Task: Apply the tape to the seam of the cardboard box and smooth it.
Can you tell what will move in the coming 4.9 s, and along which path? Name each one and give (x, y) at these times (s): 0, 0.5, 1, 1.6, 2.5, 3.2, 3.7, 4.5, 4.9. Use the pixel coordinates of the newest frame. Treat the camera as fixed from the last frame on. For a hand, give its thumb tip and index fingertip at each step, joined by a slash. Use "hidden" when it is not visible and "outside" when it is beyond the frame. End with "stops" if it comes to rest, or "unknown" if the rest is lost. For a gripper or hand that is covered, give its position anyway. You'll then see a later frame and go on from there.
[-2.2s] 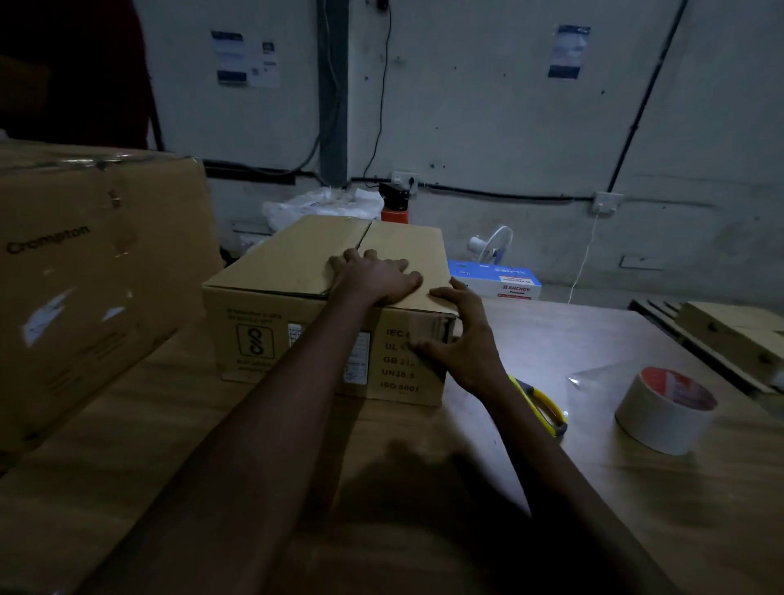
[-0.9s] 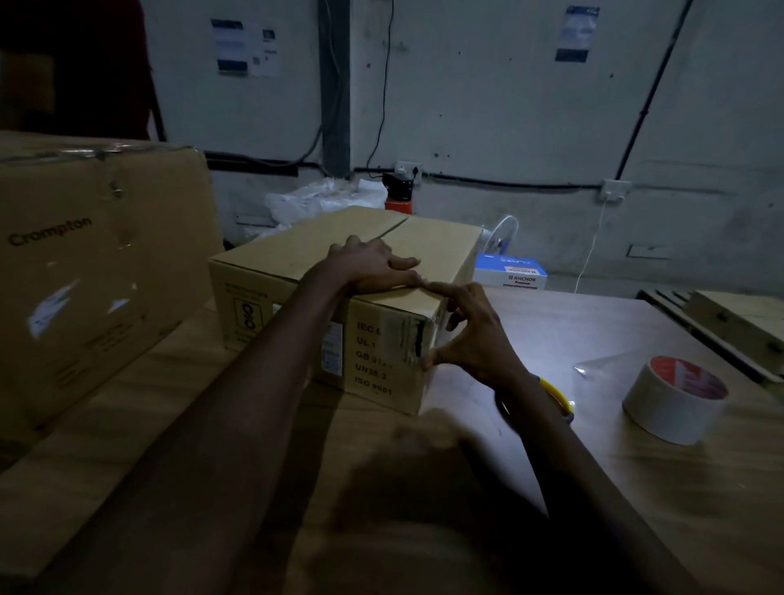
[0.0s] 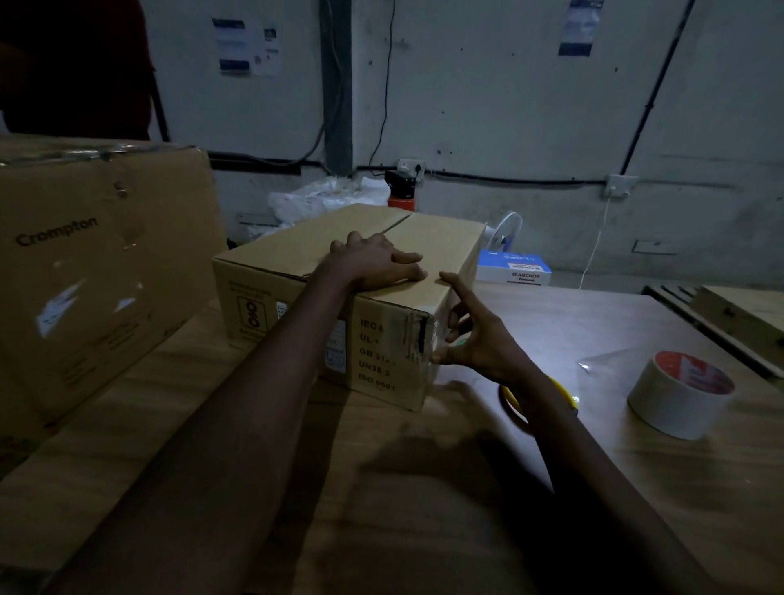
right hand: (429, 355)/(446, 272) (413, 372)/(441, 275) (384, 339)/(430, 291) (398, 312)/(425, 295) (426, 339)/(439, 269) (413, 369)/(438, 272) (379, 342)/(424, 283) (438, 311)/(428, 283) (430, 341)/(443, 267)

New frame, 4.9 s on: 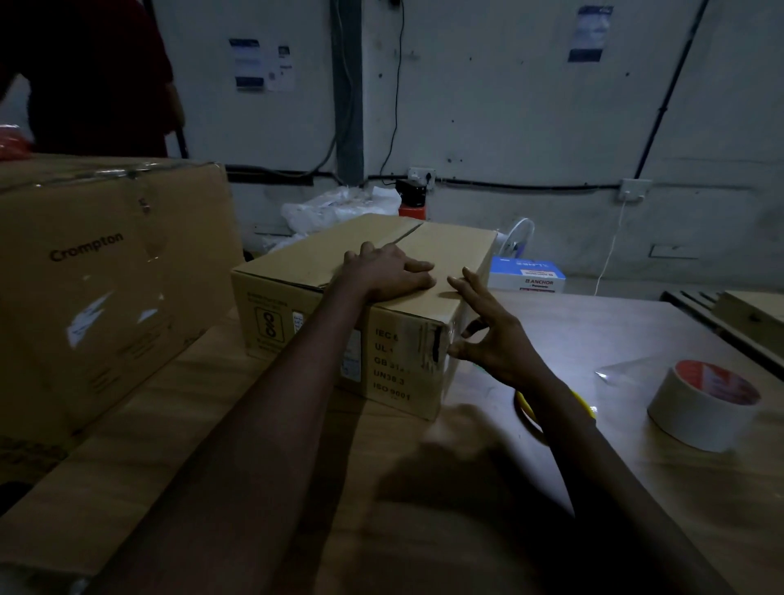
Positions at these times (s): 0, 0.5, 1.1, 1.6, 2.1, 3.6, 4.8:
left hand: (432, 279)/(429, 263) (433, 279)/(428, 264) (432, 280)/(427, 264) (445, 277)/(435, 259) (446, 274)/(433, 257) (448, 273)/(436, 258) (355, 270)/(352, 262)
right hand: (443, 350)/(455, 277) (438, 377)/(454, 282) (395, 335)/(440, 299) (439, 310)/(459, 286) (427, 304)/(485, 259) (442, 352)/(480, 286) (471, 350)/(467, 326)

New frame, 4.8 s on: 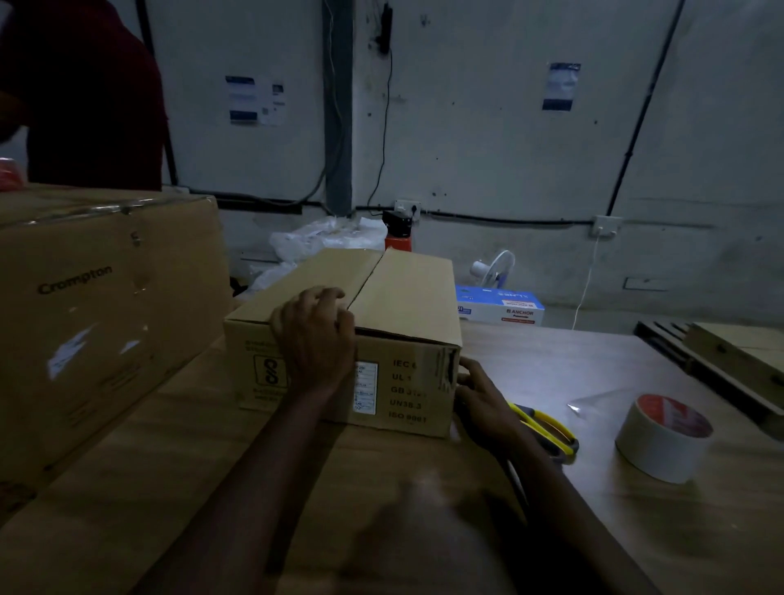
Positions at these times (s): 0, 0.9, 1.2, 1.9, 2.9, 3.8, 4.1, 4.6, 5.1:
small cardboard box with white labels: (348, 339) (344, 332) (350, 308) (398, 298) (382, 303) (360, 334) stops
left hand: (340, 307)/(337, 299) (298, 314)/(277, 310) (288, 260)/(280, 272) (356, 226)/(338, 238) (317, 263)/(308, 269) (426, 292)/(402, 280) (429, 306)/(405, 291) stops
right hand: (450, 383)/(446, 360) (453, 332)/(430, 350) (468, 291)/(452, 305) (502, 304)/(484, 318) (501, 291)/(480, 293) (504, 292)/(476, 294) (498, 302)/(470, 309) (446, 343)/(453, 338) (472, 290)/(471, 293)

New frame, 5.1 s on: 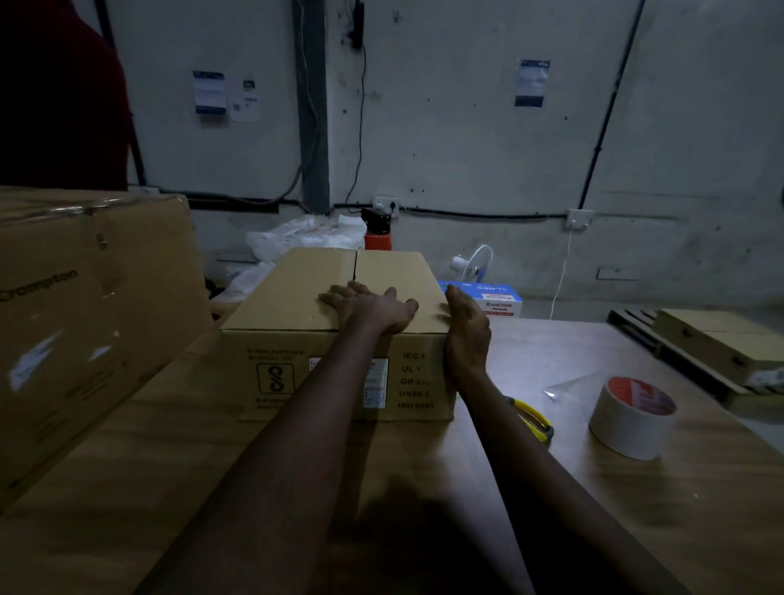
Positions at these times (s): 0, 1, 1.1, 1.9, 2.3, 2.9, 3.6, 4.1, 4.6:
small cardboard box with white labels: (342, 334) (344, 333) (342, 333) (321, 334) (302, 332) (292, 327) (310, 296) (330, 305) (332, 333)
left hand: (411, 303)/(384, 288) (344, 280)/(332, 274) (308, 293)/(297, 290) (257, 283)/(252, 277) (316, 294)/(298, 280) (281, 279)/(243, 282) (299, 238)/(254, 251) (314, 241)/(263, 237) (314, 285)/(278, 289)
right hand: (450, 283)/(449, 287) (445, 336)/(432, 344) (443, 330)/(429, 343) (415, 302)/(407, 300) (337, 326)/(387, 289) (408, 336)/(405, 344) (426, 270)/(399, 295) (441, 277)/(413, 304) (429, 300)/(421, 321)

